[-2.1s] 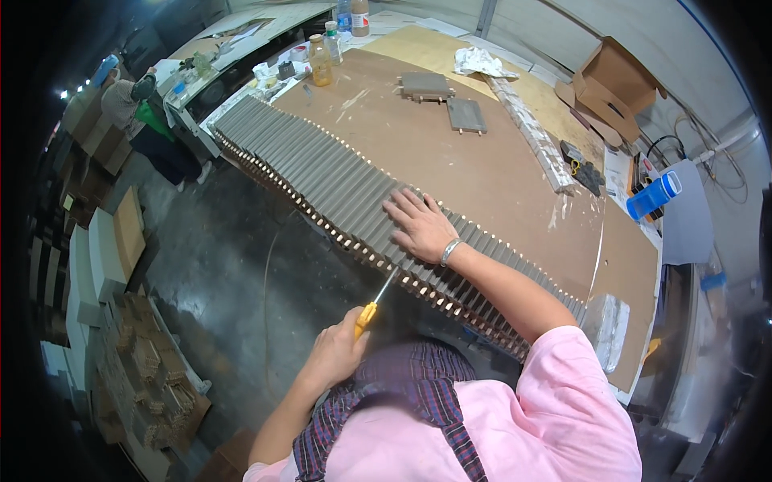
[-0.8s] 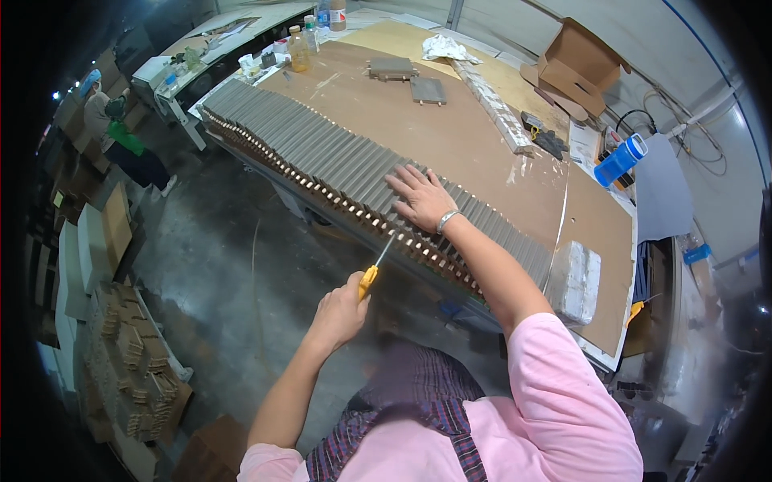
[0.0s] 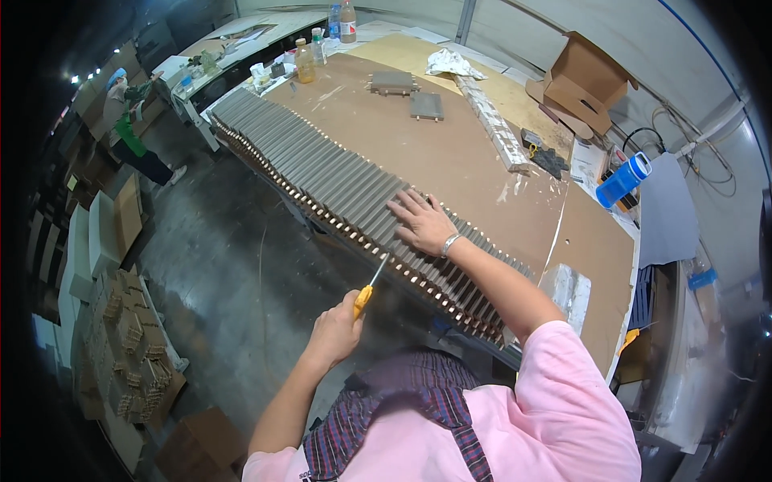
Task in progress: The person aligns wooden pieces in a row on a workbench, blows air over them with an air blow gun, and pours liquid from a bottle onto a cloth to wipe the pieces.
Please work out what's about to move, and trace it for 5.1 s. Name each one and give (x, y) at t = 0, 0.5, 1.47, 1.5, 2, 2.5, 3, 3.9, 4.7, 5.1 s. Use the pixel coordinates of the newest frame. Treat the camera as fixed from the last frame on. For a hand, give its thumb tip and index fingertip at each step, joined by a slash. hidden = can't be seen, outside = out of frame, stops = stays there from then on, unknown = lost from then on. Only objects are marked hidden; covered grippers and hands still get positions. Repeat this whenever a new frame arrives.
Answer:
yellow air blow gun: (363, 298) (372, 298) (398, 315) (401, 316) (411, 322) (424, 328) (435, 336) (459, 358) stops
left hand: (360, 315)/(354, 292) (369, 318)/(366, 293) (389, 333)/(388, 306) (394, 336)/(394, 307) (400, 342)/(403, 314) (412, 347)/(416, 323) (423, 352)/(427, 329) (446, 376)/(451, 352) stops

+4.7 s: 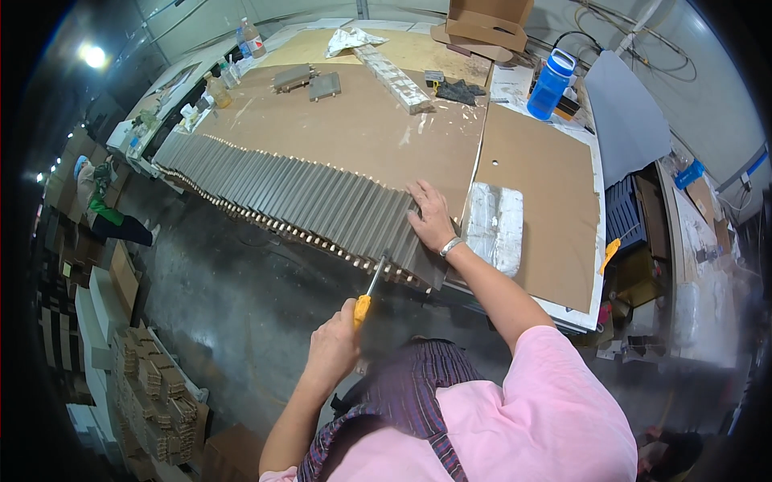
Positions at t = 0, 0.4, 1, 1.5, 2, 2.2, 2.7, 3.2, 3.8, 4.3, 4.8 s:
yellow air blow gun: (362, 307) (368, 309) (356, 310) (334, 302) (332, 299) (337, 300) (315, 291) (303, 289) (304, 283) (294, 283) (312, 289)
left hand: (357, 329)/(353, 304) (363, 328)/(359, 303) (353, 330)/(345, 305) (335, 322)/(327, 299) (334, 322)/(326, 297) (336, 320)/(329, 295) (320, 309)/(310, 286) (309, 306)/(298, 286) (312, 298)/(302, 282) (303, 296)/(294, 281) (318, 304)/(307, 290)
right hand: (410, 214)/(410, 187) (417, 214)/(413, 185) (407, 204)/(416, 184) (408, 201)/(416, 192) (361, 231)/(354, 197) (361, 227)/(352, 198) (360, 226)/(348, 200) (337, 219)/(328, 194) (339, 219)/(328, 196) unknown

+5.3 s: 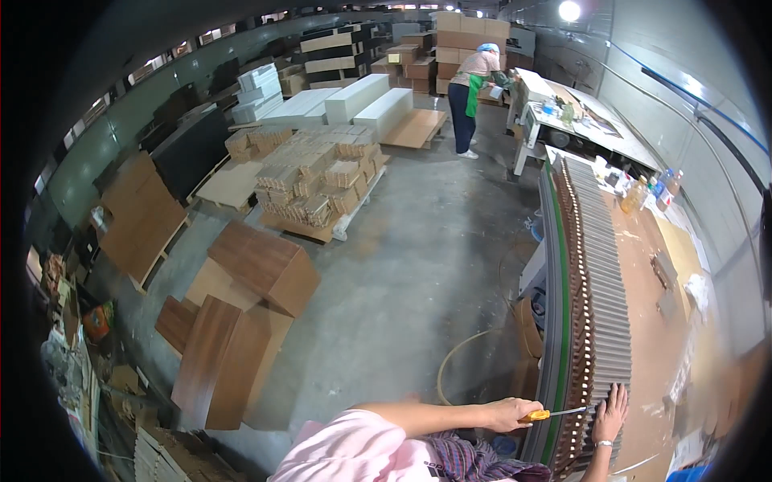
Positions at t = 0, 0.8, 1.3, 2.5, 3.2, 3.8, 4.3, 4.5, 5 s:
yellow air blow gun: (539, 416) (415, 254) (378, 177) (299, 161) (335, 139) (398, 115) (462, 98) (495, 84) (552, 101)
left hand: (528, 425)/(540, 412) (446, 292)/(449, 281) (397, 218)/(398, 218) (306, 192)/(305, 194) (339, 171)/(337, 172) (397, 150)/(406, 144) (425, 155)/(428, 156) (399, 162)/(395, 164) (434, 142)/(433, 145)
right hand: (604, 406)/(616, 385) (426, 343)/(426, 339) (399, 274)/(395, 278) (365, 194)/(368, 197) (367, 192)/(371, 196) (393, 165)/(394, 169) (456, 138)/(458, 137) (498, 114)/(500, 113) (558, 123)/(559, 126)

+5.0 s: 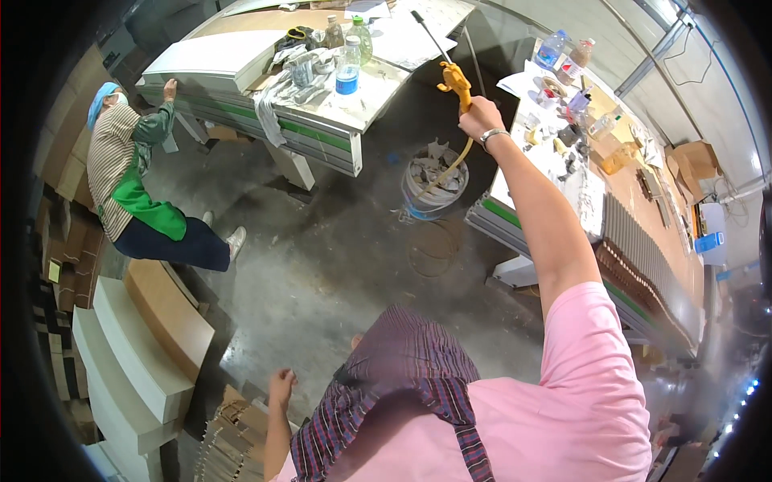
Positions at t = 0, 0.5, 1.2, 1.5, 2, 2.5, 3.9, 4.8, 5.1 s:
yellow air blow gun: (456, 80) (444, 69) (417, 86) (412, 75) (424, 68) stops
left hand: (295, 374)/(295, 374) (320, 345)/(318, 346) (334, 326)/(331, 324) (325, 322)/(319, 327) (317, 304)/(310, 308) (323, 224)/(348, 228) (650, 268)/(662, 263) (626, 281)/(630, 270) (627, 283)/(630, 272)
right hand: (466, 113)/(462, 112) (453, 86)/(451, 87) (398, 113)/(399, 105) (398, 112)/(395, 105) (410, 115)/(416, 108) (325, 242)/(324, 219) (641, 358)/(635, 356) (660, 224)/(658, 222) (652, 195)/(653, 190)

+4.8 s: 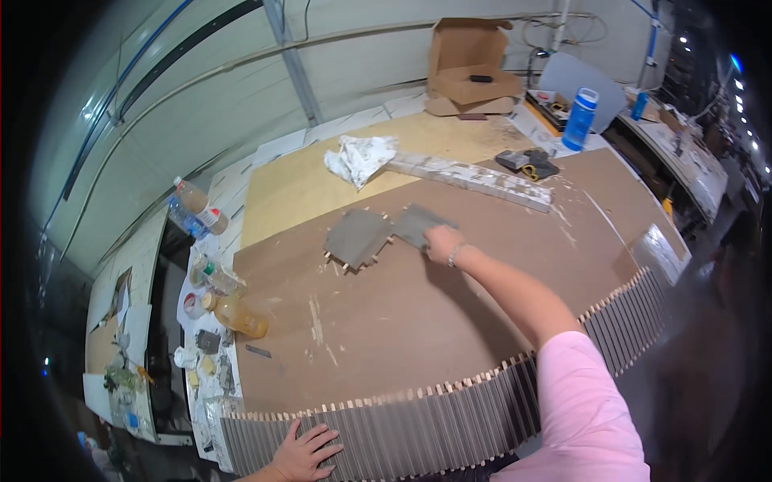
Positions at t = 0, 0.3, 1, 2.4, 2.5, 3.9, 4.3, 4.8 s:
stained white cloth: (359, 158) (359, 158) (359, 158) (348, 183) (338, 190) (272, 441) (304, 407) (310, 451)
left hand: (333, 468)/(338, 447) (335, 471)/(340, 449) (337, 478)/(341, 459) (339, 458)/(346, 437) (338, 458)/(345, 436) (218, 442)/(219, 441) (284, 453)/(272, 435) (218, 473)/(231, 473)
right hand: (431, 249)/(430, 244) (391, 220)/(394, 206) (353, 199)/(355, 188) (271, 73)/(275, 15) (253, 81)/(262, 15) (256, 410)/(248, 400) (293, 353)/(266, 356) (339, 366)/(300, 355)

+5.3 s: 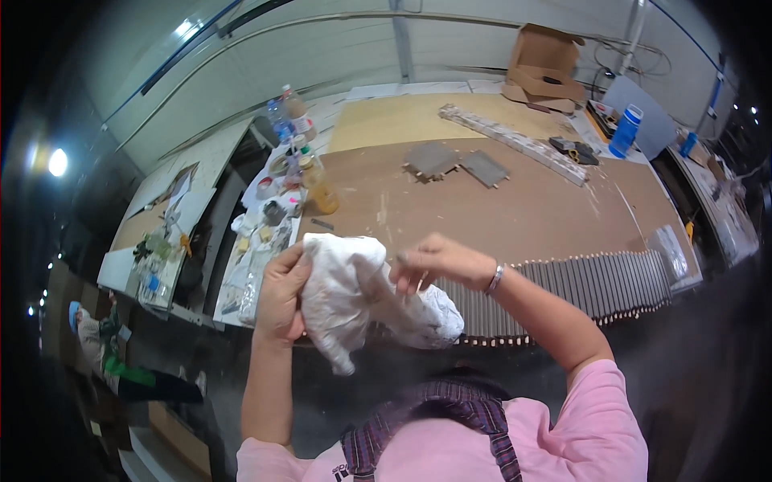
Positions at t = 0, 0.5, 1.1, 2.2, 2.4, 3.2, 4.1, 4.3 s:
stained white cloth: (362, 295) (335, 316) (206, 340) (306, 296) (312, 295) (316, 298) stops
plastic bottle of amber liquid: (318, 186) (318, 186) (318, 186) (313, 184) (309, 192) (298, 225) (299, 219) (307, 233)
left hand: (309, 257)/(321, 242) (274, 300)/(281, 289) (169, 351)/(159, 333) (275, 274)/(281, 267) (279, 266)/(288, 260) (278, 263)/(294, 255) (275, 272)/(290, 265) (273, 274)/(289, 267)
right hand: (400, 259)/(398, 279) (320, 243)/(322, 249) (150, 282)/(148, 274) (316, 199)/(325, 180) (321, 201)/(322, 193) (335, 222)/(318, 218) (337, 217)/(319, 212) (340, 231)/(327, 224)

